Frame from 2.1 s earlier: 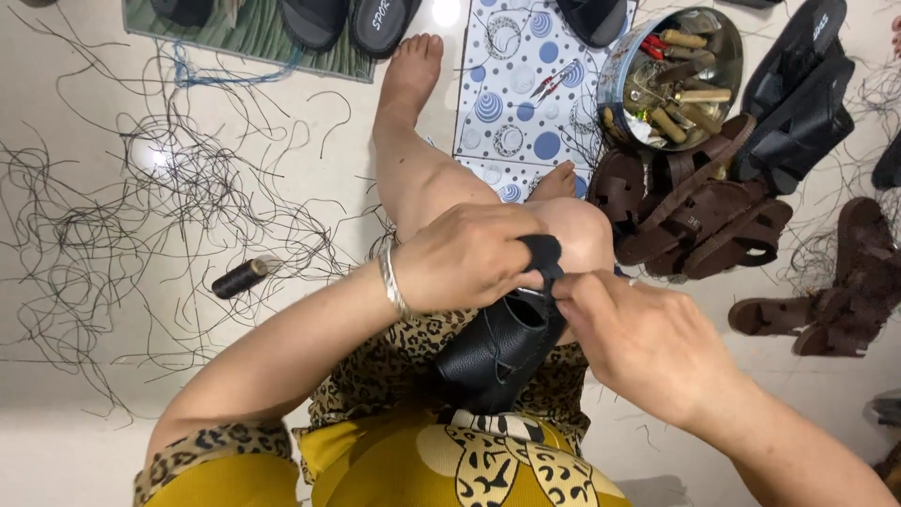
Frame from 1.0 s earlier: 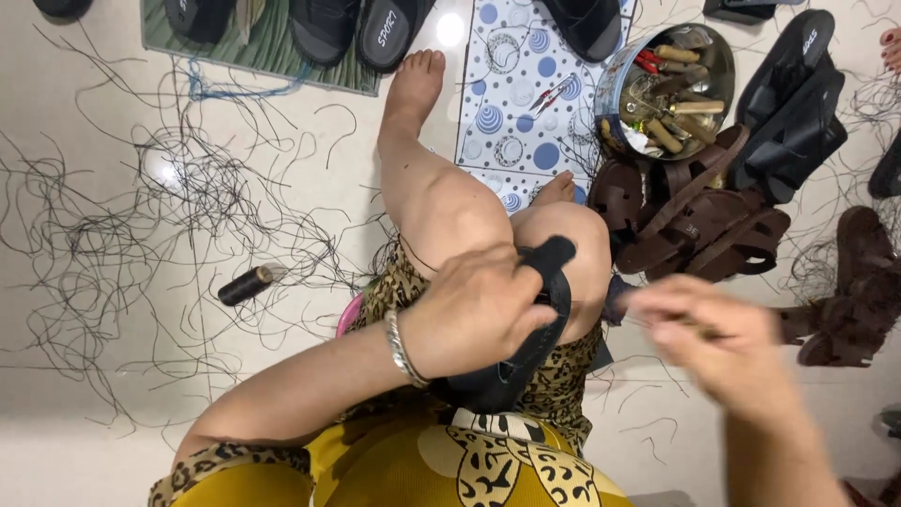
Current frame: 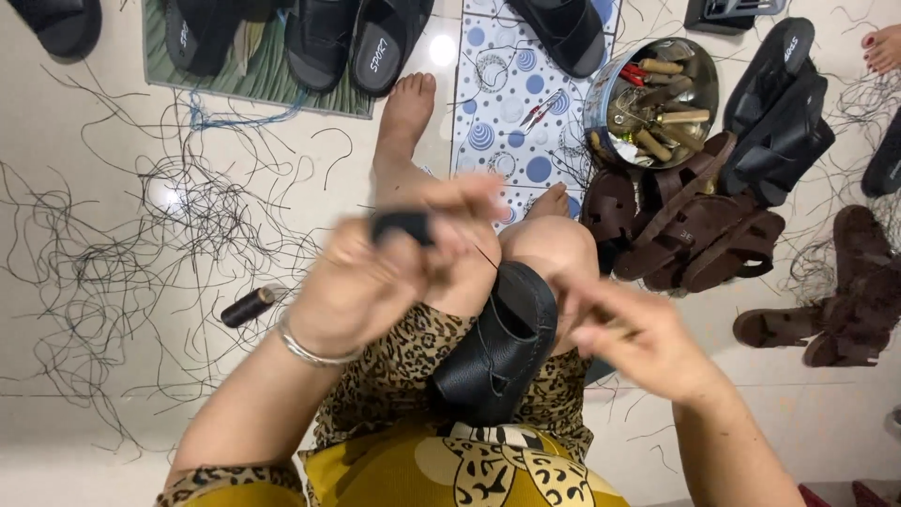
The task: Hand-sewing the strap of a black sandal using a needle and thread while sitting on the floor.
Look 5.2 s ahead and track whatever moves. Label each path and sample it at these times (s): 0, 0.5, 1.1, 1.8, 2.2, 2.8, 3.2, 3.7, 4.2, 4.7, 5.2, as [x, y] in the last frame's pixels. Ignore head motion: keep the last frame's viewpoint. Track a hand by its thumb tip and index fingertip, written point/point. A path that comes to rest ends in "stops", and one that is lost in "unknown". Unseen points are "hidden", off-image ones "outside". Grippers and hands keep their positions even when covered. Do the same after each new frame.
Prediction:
black slide sandal: [498, 345] [498, 345] [539, 314] [514, 308] [508, 333] [501, 338] [538, 304] [538, 306] [533, 331] [543, 343] [543, 343]
wooden-handled sewing awl: [591, 315] [609, 322] [611, 291] [661, 356] [595, 339] [559, 326] [566, 335] [604, 376] [648, 423] [614, 399] [543, 352]
black sewing thread: [483, 256] [453, 262] [422, 250] hidden hidden hidden hidden hidden hidden hidden hidden
left hand: [408, 261]/[437, 245] [411, 196]/[407, 207] [195, 223]/[252, 257] [378, 267]/[371, 238] [534, 314]/[548, 289] [542, 311]/[536, 293] [534, 370]/[516, 373] [536, 330]/[517, 325] [519, 298]/[540, 276] [503, 321]/[517, 290] [479, 347]/[501, 314]
right hand: [575, 337]/[560, 279] [621, 272]/[604, 302] [586, 277]/[622, 214] [658, 343]/[662, 287] [618, 362]/[582, 324] [574, 345]/[579, 324] [585, 347]/[585, 328] [713, 388]/[646, 327] [699, 393]/[685, 420] [611, 367]/[602, 375] [522, 335]/[524, 329]

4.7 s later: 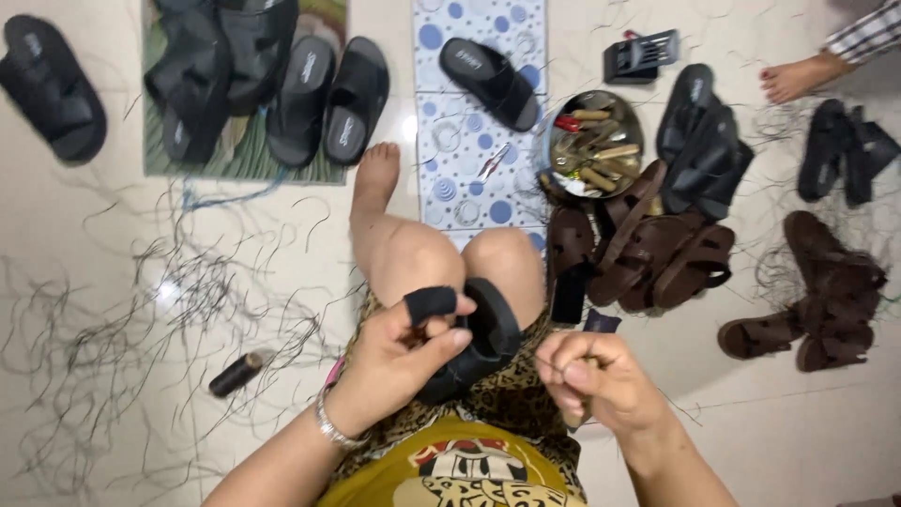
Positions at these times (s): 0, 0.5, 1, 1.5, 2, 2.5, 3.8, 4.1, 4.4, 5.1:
black slide sandal: [479, 341] [479, 341] [479, 341] [479, 341] [479, 341] [457, 328] [471, 329] [467, 332] [466, 341] [475, 336]
wooden-handled sewing awl: [577, 400] [503, 365] [636, 317] [734, 282] [549, 384] [568, 339] [498, 340] [497, 344] [490, 340] [555, 358]
black sewing thread: hidden hidden hidden hidden [400, 313] [613, 299] hidden hidden hidden hidden
left hand: [462, 341]/[470, 311] [448, 371]/[463, 339] [449, 381]/[466, 356] [400, 412]/[395, 425] [259, 228]/[301, 261] [455, 360]/[462, 329] [494, 364]/[473, 328] [454, 362]/[444, 377] [458, 354]/[468, 345] [469, 338]/[462, 338]
right hand: [568, 370]/[563, 380] [483, 353]/[483, 347] [460, 375]/[460, 361] [716, 272]/[732, 253] [556, 348]/[540, 383] [572, 342]/[549, 276] [515, 347]/[516, 328] [514, 354]/[510, 337] [504, 347]/[503, 329] [528, 346]/[526, 358]

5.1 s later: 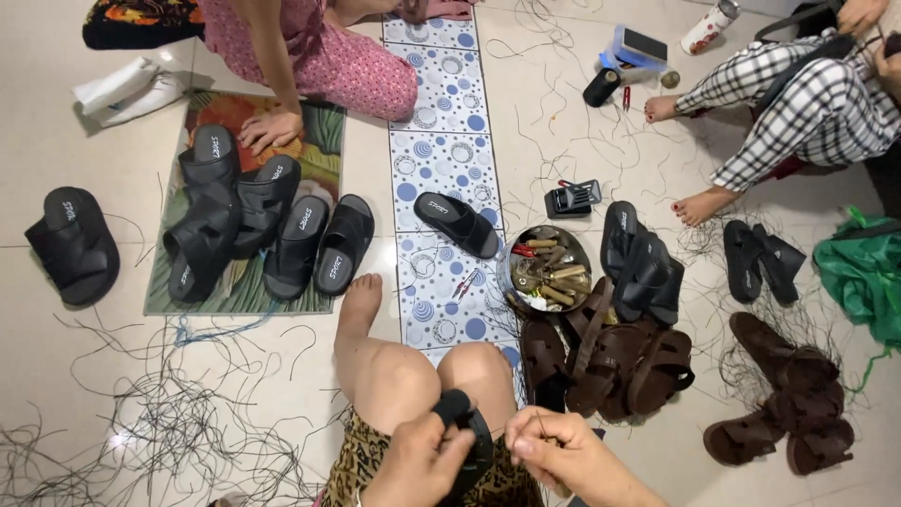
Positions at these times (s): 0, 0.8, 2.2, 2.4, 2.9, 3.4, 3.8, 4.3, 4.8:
black slide sandal: [470, 439] [452, 451] [463, 425] [457, 427] [465, 375] [470, 415] [472, 426] [468, 428] [460, 429]
wooden-handled sewing awl: [546, 453] hidden hidden hidden hidden [522, 419] [513, 423] [505, 420] [500, 427]
left hand: [465, 441]/[458, 441] [407, 491]/outside [254, 370]/[270, 386] [257, 379]/[278, 397] [289, 415]/[297, 425] [458, 408]/[438, 405] [471, 410]/[464, 394] [470, 405]/[467, 390] [473, 412]/[464, 399]
right hand: [520, 443]/[520, 457] [722, 333]/[728, 319] [485, 424]/[483, 358] [493, 413]/[485, 362] [521, 407]/[535, 349] [548, 441]/[508, 409] [547, 441]/[500, 417] [525, 429]/[501, 405] [517, 438]/[508, 421]

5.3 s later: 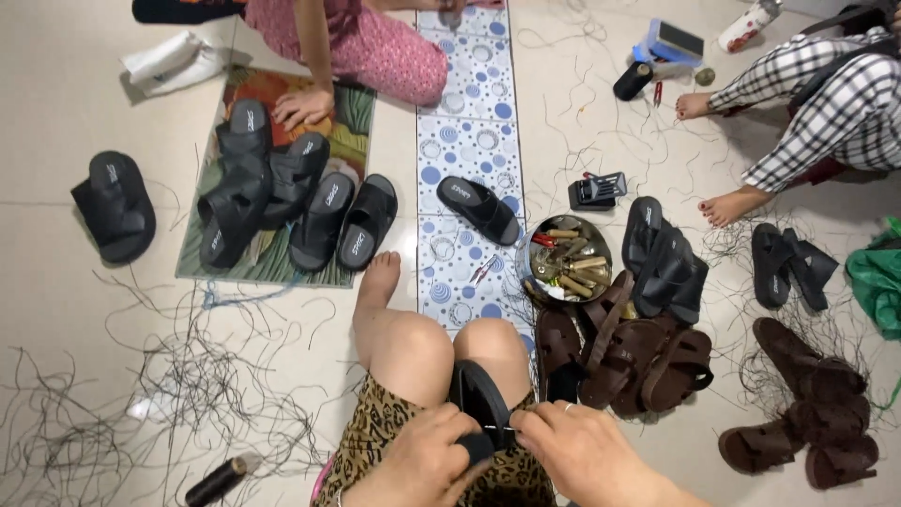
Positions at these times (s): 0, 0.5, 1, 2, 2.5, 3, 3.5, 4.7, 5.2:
wooden-handled sewing awl: [510, 430] [545, 434] [580, 439] [575, 494] [580, 453] [584, 415] [571, 467] [525, 436] [524, 437]
left hand: [486, 466]/[471, 465] [475, 454]/[486, 417] [493, 459]/[482, 439] [466, 427]/[472, 401] [485, 473]/[494, 447] [437, 417]/[462, 421] [376, 362]/[397, 375] [506, 451]/[472, 442] outside/[502, 480]
right hand: [522, 439]/[515, 421] [544, 462]/[512, 437] [569, 449]/[550, 413] [552, 450]/[547, 462] [511, 464]/[509, 451] [571, 435]/[558, 394] [565, 405]/[562, 440] [564, 454]/[530, 417] [545, 443]/[532, 418]

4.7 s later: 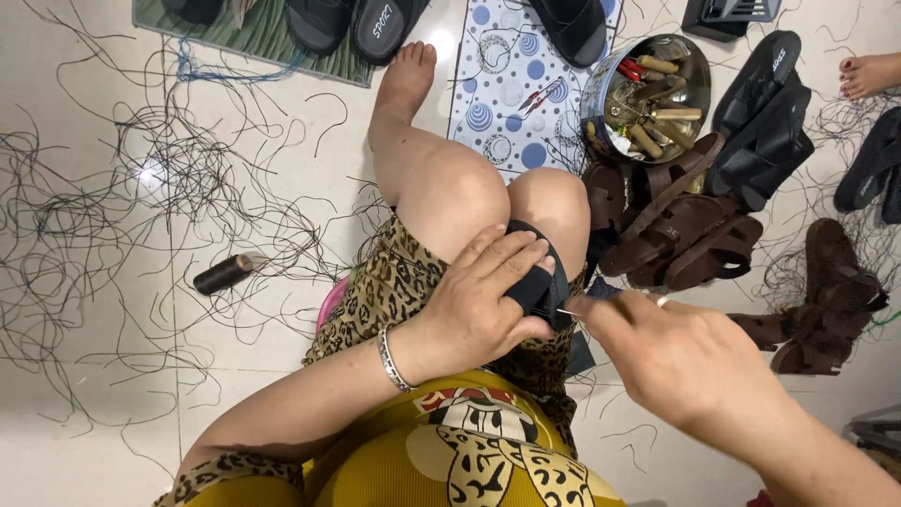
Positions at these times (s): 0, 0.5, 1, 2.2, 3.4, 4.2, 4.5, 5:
black slide sandal: [535, 282] [525, 283] [527, 285] [530, 286] [573, 300] stops
wooden-handled sewing awl: [574, 315] [573, 316] [564, 319] hidden [613, 362] [616, 348] [618, 343] [640, 336]
black sewing thread: hidden hidden hidden hidden [570, 332] [598, 331] [609, 330] hidden
left hand: [552, 331]/[513, 311] [533, 413]/[558, 385] [531, 348]/[495, 360] [516, 292]/[530, 272] [545, 375]/[561, 348] [485, 343]/[506, 334] [275, 171]/[331, 183] [534, 342]/[533, 334]
right hand: [617, 346]/[587, 297] [596, 328]/[591, 300] [586, 331]/[585, 306] [735, 400]/[723, 433] [594, 354]/[582, 321] [732, 258]/[751, 229] [605, 335]/[587, 334] [557, 371]/[547, 366]

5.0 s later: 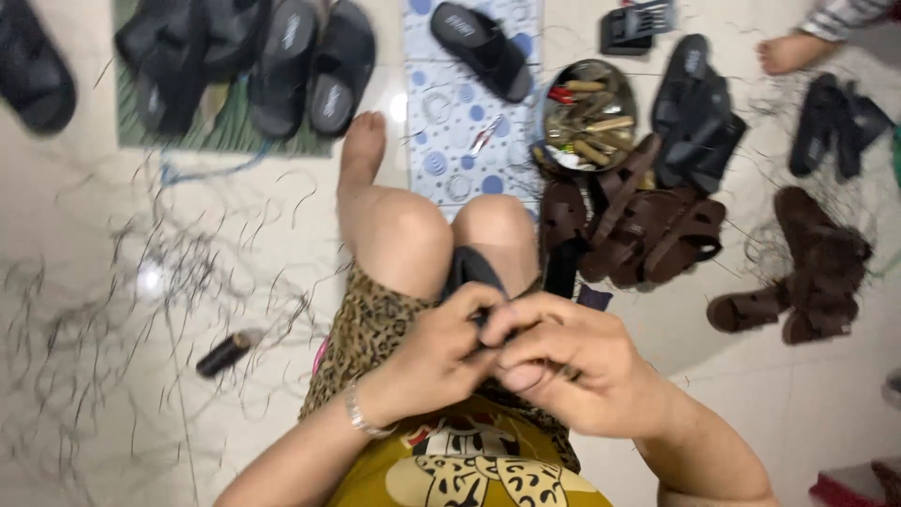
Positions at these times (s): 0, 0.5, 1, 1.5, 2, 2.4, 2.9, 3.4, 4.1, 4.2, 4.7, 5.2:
black slide sandal: [473, 279] [497, 283] [492, 279] [489, 281] [485, 280] [479, 282] [479, 282] [489, 288] stops
wooden-handled sewing awl: [602, 334] [621, 324] [642, 314] [548, 330] [525, 323] [525, 326] [533, 324] [668, 356] [812, 282] [831, 272] [574, 362] [597, 346]
black sewing thread: hidden hidden hidden hidden hidden hidden hidden [577, 345] [558, 344] [555, 343] [540, 342] [650, 307]
left hand: [497, 353]/[495, 345] [233, 270]/[267, 300] [252, 282]/[218, 284] [512, 346]/[504, 268] [513, 342]/[497, 283] [489, 358]/[497, 334] [467, 342]/[478, 324] [489, 322]/[493, 276] [469, 355]/[483, 324] [445, 357]/[435, 365] [294, 240]/[332, 262] [500, 360]/[504, 328]
right hand: [513, 375]/[502, 371] [544, 281]/[540, 248] [655, 289]/[693, 219] [578, 347]/[537, 316] [537, 333]/[540, 312] [546, 333]/[541, 310] [547, 329]/[541, 304] [637, 374]/[625, 315] [645, 315]/[635, 335] [805, 240]/[805, 248] [570, 359]/[555, 362] [595, 357]/[571, 289]

